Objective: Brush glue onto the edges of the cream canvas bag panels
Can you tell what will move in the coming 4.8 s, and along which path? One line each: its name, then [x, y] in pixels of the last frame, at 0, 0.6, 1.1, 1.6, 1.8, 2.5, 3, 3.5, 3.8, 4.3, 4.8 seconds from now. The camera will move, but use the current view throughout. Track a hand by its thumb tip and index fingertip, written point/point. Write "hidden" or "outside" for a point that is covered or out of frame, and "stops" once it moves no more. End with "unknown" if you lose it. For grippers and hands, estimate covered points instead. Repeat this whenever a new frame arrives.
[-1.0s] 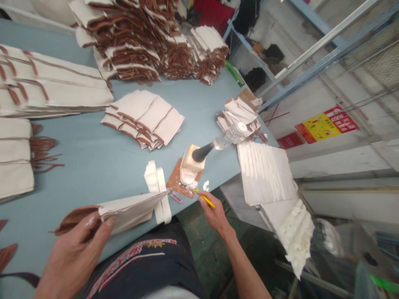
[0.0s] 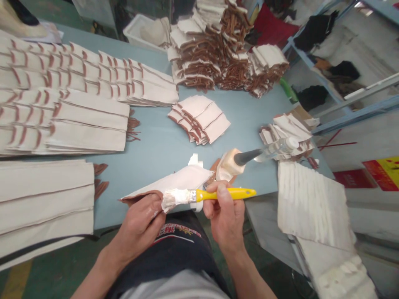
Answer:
yellow-handled glue brush: [209, 196] [208, 204] [203, 204] [211, 188] [209, 182] [222, 178] [207, 157] [204, 164] [225, 173] [202, 185] [225, 189]
cream canvas bag panels with brown trim: [173, 184] [168, 188] [168, 182] [166, 173] [168, 170] [168, 169] [173, 174] [172, 181] [175, 185] [171, 188] [168, 187]
left hand: [163, 206]/[171, 214] [158, 209]/[165, 220] [160, 201]/[167, 210] [163, 192]/[172, 198] [165, 190]/[173, 195] [166, 181]/[173, 188] [169, 167]/[168, 170] [171, 184]/[171, 175] [166, 178]/[170, 173] [158, 181]/[164, 171] [157, 183]/[162, 169]
right hand: [218, 182]/[206, 193] [216, 190]/[205, 202] [215, 189]/[206, 202] [220, 172]/[211, 187] [218, 169]/[210, 183] [231, 164]/[221, 176] [222, 143]/[210, 156] [219, 154]/[201, 164] [244, 171]/[221, 173] [216, 184]/[199, 184] [235, 194]/[220, 186]

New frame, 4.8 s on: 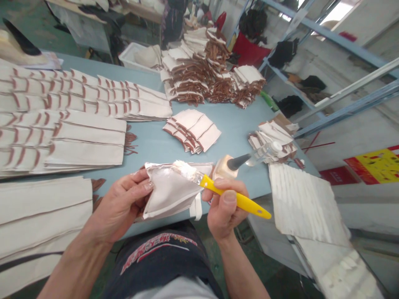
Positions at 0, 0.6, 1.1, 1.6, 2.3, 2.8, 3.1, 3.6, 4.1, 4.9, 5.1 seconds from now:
yellow-handled glue brush: [218, 188] [198, 180] [182, 186] [185, 152] [208, 148] [194, 177] [186, 176] [184, 182] [183, 190] [186, 171] [185, 175]
cream canvas bag panels with brown trim: [171, 190] [162, 180] [160, 169] [160, 187] [175, 187] [164, 198] [162, 200] [163, 202] [164, 195] [164, 192] [162, 192]
left hand: [163, 185]/[165, 176] [162, 186]/[159, 174] [159, 184]/[152, 174] [151, 182]/[155, 174] [165, 205]/[170, 201] [155, 210]/[155, 196] [149, 215]/[154, 197] [146, 214]/[155, 195] [154, 207]/[159, 186] [149, 198]/[159, 200] [149, 198]/[158, 199]
right hand: [226, 190]/[214, 185] [212, 173]/[201, 178] [200, 178]/[188, 185] [181, 149]/[175, 146] [210, 142]/[201, 143] [205, 167]/[193, 176] [195, 165]/[185, 174] [195, 170]/[185, 180] [195, 175]/[187, 187] [197, 161]/[190, 170] [192, 162]/[185, 172]

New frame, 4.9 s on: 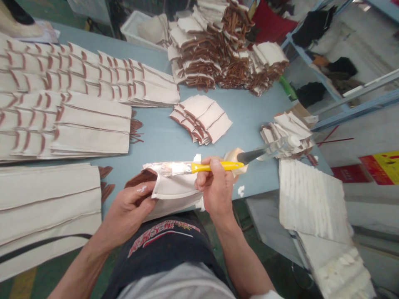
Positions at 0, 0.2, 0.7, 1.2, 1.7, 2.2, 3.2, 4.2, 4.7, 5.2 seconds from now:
yellow-handled glue brush: [199, 168] [198, 173] [192, 178] [198, 178] [199, 183] [205, 177] [202, 174] [196, 170] [184, 181] [196, 181]
cream canvas bag panels with brown trim: [173, 188] [172, 187] [171, 186] [170, 185] [170, 183] [166, 182] [166, 185] [164, 188] [163, 184] [169, 179]
left hand: [158, 195]/[167, 196] [158, 195]/[167, 195] [157, 192]/[166, 196] [160, 192]/[155, 199] [155, 194]/[154, 201] [152, 193]/[152, 204] [154, 213]/[140, 220] [152, 211]/[142, 220] [153, 209]/[145, 212] [157, 200]/[149, 206]
right hand: [212, 157]/[203, 167] [207, 159]/[197, 168] [204, 163]/[194, 174] [204, 164]/[195, 177] [205, 163]/[198, 178] [204, 160]/[202, 175] [217, 154]/[206, 169] [206, 153]/[194, 167] [198, 162]/[186, 176] [206, 167]/[194, 180]

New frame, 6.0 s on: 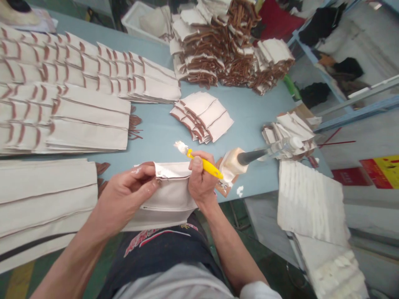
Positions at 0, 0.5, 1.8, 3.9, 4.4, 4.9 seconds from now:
yellow-handled glue brush: [198, 160] [198, 150] hidden [199, 167] [219, 154] [221, 208]
cream canvas bag panels with brown trim: [167, 193] [172, 184] [172, 204] [170, 209] [180, 187] [176, 220]
left hand: [164, 182]/[161, 183] [161, 185]/[157, 192] [157, 178]/[162, 177] [160, 181]/[167, 186] [160, 203]/[167, 204] [154, 206]/[160, 216]
right hand: [193, 157]/[188, 155] [204, 145]/[193, 148] unknown

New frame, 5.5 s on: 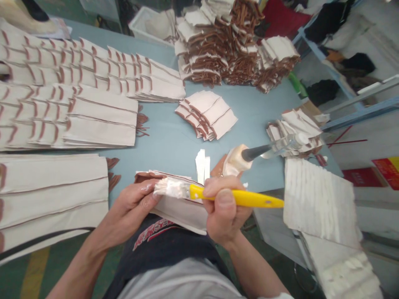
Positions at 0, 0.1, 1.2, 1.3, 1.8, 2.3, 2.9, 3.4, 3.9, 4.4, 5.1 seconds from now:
yellow-handled glue brush: [213, 194] [224, 183] [219, 178] [214, 176] [208, 172] [220, 152] [224, 146] [231, 164] [213, 190] [211, 179] [209, 166]
cream canvas bag panels with brown trim: [178, 204] [182, 204] [179, 182] [179, 183] [178, 186] [180, 181] [192, 170] [184, 188] [178, 189] [175, 188] [183, 190]
left hand: [162, 191]/[171, 195] [161, 191]/[171, 193] [166, 173]/[174, 175] [169, 176]/[173, 182] [168, 176]/[173, 174] [171, 179]/[170, 170] [164, 186]/[161, 189] [168, 186]/[171, 195] [167, 191]/[173, 194] stops
right hand: [221, 188]/[204, 195] [233, 182]/[214, 192] [230, 170]/[211, 179] [220, 173]/[203, 179] [215, 174]/[200, 175] [216, 157]/[208, 150] [225, 141]/[214, 143] [237, 156]/[221, 163] [210, 191]/[196, 193] unknown

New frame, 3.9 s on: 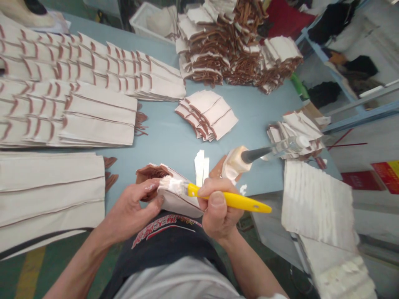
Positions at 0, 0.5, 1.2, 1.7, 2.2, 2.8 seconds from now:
yellow-handled glue brush: [211, 195] [209, 184] [207, 170] [214, 174] [216, 168] [218, 161]
cream canvas bag panels with brown trim: [175, 193] [172, 191] [180, 193] [183, 189] [181, 189] [177, 172]
left hand: [164, 195]/[170, 197] [165, 196]/[169, 198] [166, 195]/[170, 197] [178, 183]/[177, 180] [178, 189]/[180, 177] [167, 173]/[171, 172]

